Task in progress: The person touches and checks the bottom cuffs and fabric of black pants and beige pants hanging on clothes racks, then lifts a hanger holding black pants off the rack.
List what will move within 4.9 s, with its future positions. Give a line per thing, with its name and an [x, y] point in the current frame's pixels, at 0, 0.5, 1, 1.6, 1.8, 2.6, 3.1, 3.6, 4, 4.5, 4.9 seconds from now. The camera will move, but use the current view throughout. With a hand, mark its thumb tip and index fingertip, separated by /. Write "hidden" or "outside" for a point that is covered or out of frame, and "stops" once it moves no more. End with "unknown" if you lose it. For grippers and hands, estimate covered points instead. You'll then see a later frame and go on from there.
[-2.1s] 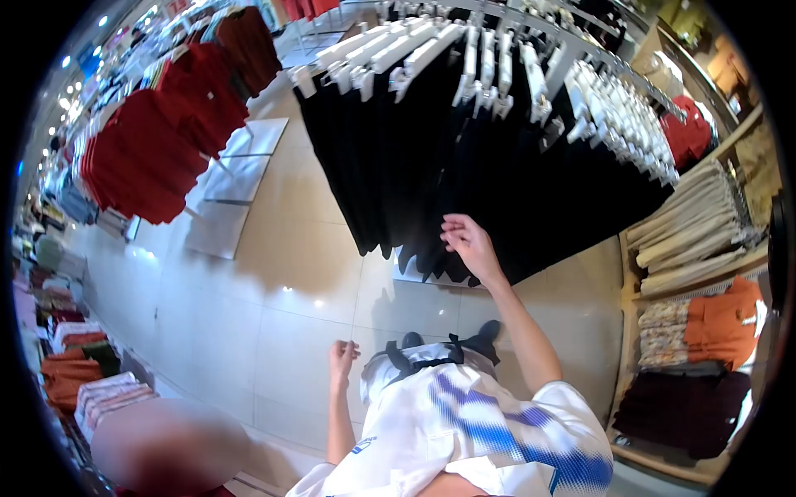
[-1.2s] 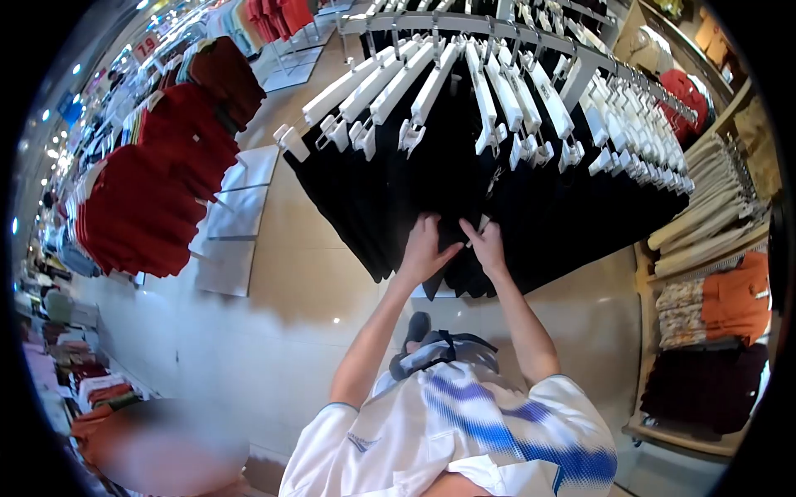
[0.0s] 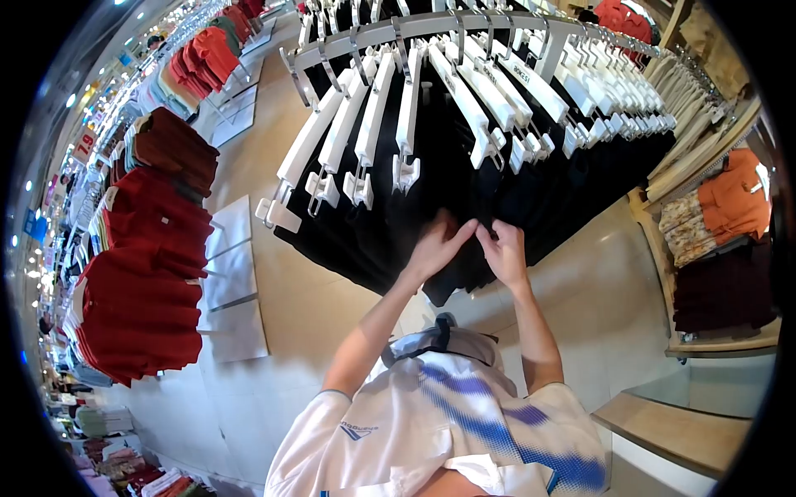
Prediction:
black pants: [465, 217] [458, 206] [467, 184] [455, 191] [456, 218] [452, 231] [459, 220] [459, 228] [464, 261] [440, 308] [457, 333]
left hand: [470, 225]/[451, 234] [460, 220]/[453, 220] [462, 216]/[454, 216] [455, 213]/[448, 218] [441, 200]/[437, 209] [440, 205]/[433, 218] [451, 211]/[441, 226] [438, 244]/[439, 246] [427, 342]/[432, 314] [429, 329]/[441, 324] [414, 327]/[441, 319]
right hand: [476, 224]/[484, 235] [465, 234]/[468, 222] [472, 202]/[466, 194] unknown

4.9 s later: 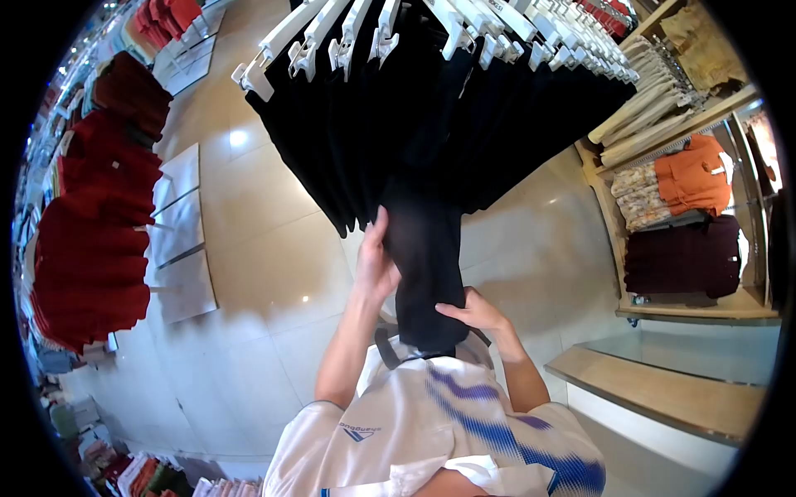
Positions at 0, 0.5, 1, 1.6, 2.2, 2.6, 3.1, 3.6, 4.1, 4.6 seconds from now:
black pants: [425, 224] [484, 207] [470, 216] [467, 214] [450, 219] [448, 218] [459, 224] [473, 235] [471, 227] [471, 226]
left hand: [383, 209]/[411, 204] [464, 307]/[453, 261] [456, 258]/[457, 251] [459, 251]/[447, 257] [431, 237]/[419, 256] [403, 236]/[400, 244] [402, 221]/[405, 233] [401, 236]/[407, 246] [427, 284]/[415, 280] [386, 268]/[380, 263]
right hand: [438, 308]/[435, 296] [503, 221]/[482, 220] [502, 233]/[493, 239] [485, 249]/[485, 227] [490, 224]/[488, 208] [496, 222]/[488, 214] [511, 218]/[496, 217] [536, 227]/[536, 241] [529, 276]/[535, 266] [539, 239]/[547, 227]

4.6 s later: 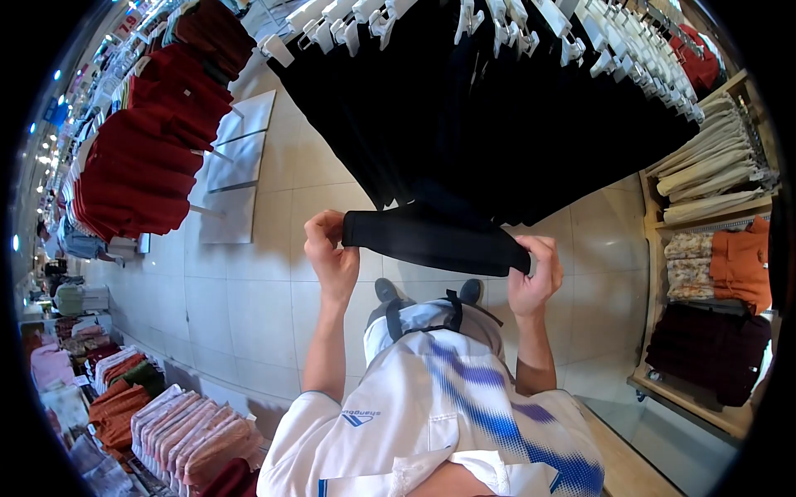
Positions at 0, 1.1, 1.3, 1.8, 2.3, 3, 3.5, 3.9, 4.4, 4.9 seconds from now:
black pants: [435, 211] [457, 212] [500, 200] [528, 191] [545, 193] [475, 154] [487, 154] [467, 141] [446, 151] [457, 173]
left hand: [348, 230]/[337, 221] [493, 357]/[523, 338] [456, 300]/[473, 284] [453, 200]/[434, 184] [437, 198]/[433, 188] [312, 183]/[314, 181] [304, 164]/[309, 160] [384, 173]/[389, 174] [415, 169]/[436, 168] [403, 165]/[418, 165]
right hand: [518, 252]/[523, 238] [492, 227]/[483, 212] [576, 210]/[560, 194] [624, 260]/[609, 223] [685, 272]/[690, 255] [678, 193]/[680, 195] [695, 197]/[689, 180] [556, 204]/[551, 214] [462, 261]/[460, 232] [459, 244]/[450, 229]

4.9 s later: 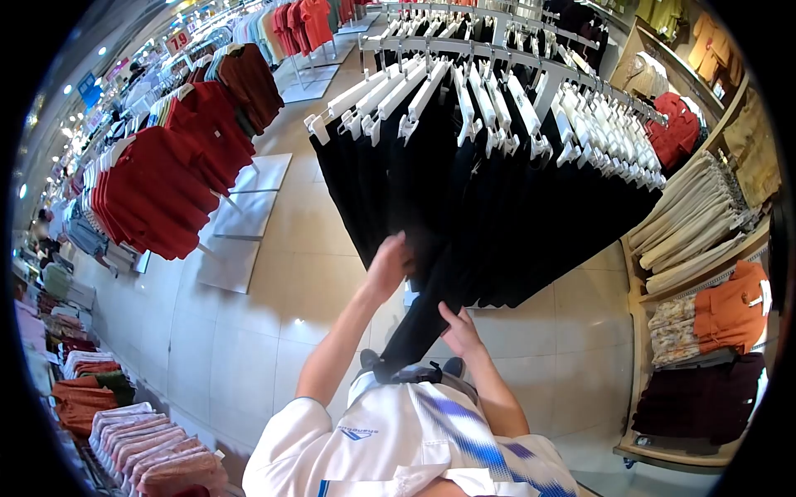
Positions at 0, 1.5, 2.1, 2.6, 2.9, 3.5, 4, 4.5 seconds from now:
black pants: [442, 248] [409, 238] [413, 245] [409, 245] [417, 246] [422, 252] stops
left hand: [400, 238]/[412, 240] [415, 302]/[403, 298] [397, 285]/[399, 290] [394, 266]/[392, 283] [397, 268]/[390, 283] [389, 245]/[391, 255] [392, 265]/[384, 270] [356, 278]/[352, 273]
right hand: [439, 305]/[433, 294] [413, 304]/[414, 296] [415, 282]/[414, 280] [406, 277]/[413, 261] [419, 274]/[421, 270] [436, 261]/[438, 268] [451, 259]/[453, 265] [457, 297]/[455, 283]

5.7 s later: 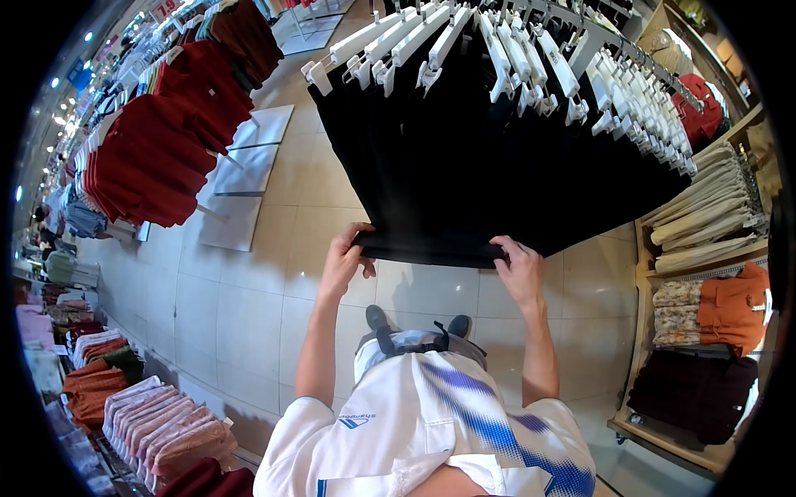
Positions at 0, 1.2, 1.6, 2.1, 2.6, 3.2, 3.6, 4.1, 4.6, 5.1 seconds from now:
black pants: [438, 211] [447, 219] [447, 219] [427, 188] [503, 166] [503, 166] hidden hidden hidden hidden
black pants with white tag: hidden hidden hidden [625, 202] [625, 202] [625, 202] [625, 202] [625, 202] [625, 202] [611, 173]
left hand: [357, 251]/[373, 230] [383, 254]/[390, 254] [399, 257]/[403, 260] [428, 273]/[427, 272] [575, 258]/[575, 250] [624, 203]/[614, 187] [617, 193]/[615, 182] [638, 202]/[638, 198] [643, 215]/[631, 209] [615, 218]/[604, 221]
right hand: [497, 260]/[496, 243] [474, 269]/[467, 265] [490, 284]/[488, 277] [555, 321]/[553, 318] [554, 327]/[551, 325] [610, 312]/[606, 311] [621, 289]/[617, 289] [624, 283]/[620, 282] [655, 267]/[650, 266] [669, 262]/[664, 264]

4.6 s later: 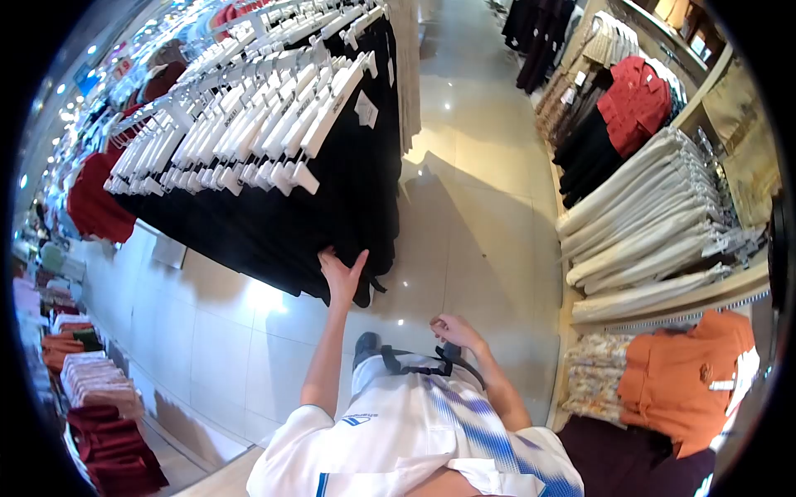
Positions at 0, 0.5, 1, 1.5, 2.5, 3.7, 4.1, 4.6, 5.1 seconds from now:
black pants with white tag: [363, 193] [363, 200] [356, 194] [355, 197] [355, 208] [380, 191] [380, 189] [400, 157] [411, 150]
left hand: [364, 254]/[335, 247] [357, 258]/[345, 262] [374, 255]/[362, 256] [387, 246]/[373, 252] [420, 270]/[412, 274] [385, 310]/[387, 307] [399, 291]/[401, 301] [460, 190]/[432, 197] [465, 189]/[443, 188]
right hand: [432, 327]/[432, 326] [497, 321]/[493, 323] [477, 242]/[471, 244] [401, 139]/[397, 117] [416, 202]/[417, 197] [462, 181]/[454, 179] [451, 170]/[443, 175] [442, 146]/[441, 156] [439, 127]/[436, 139]

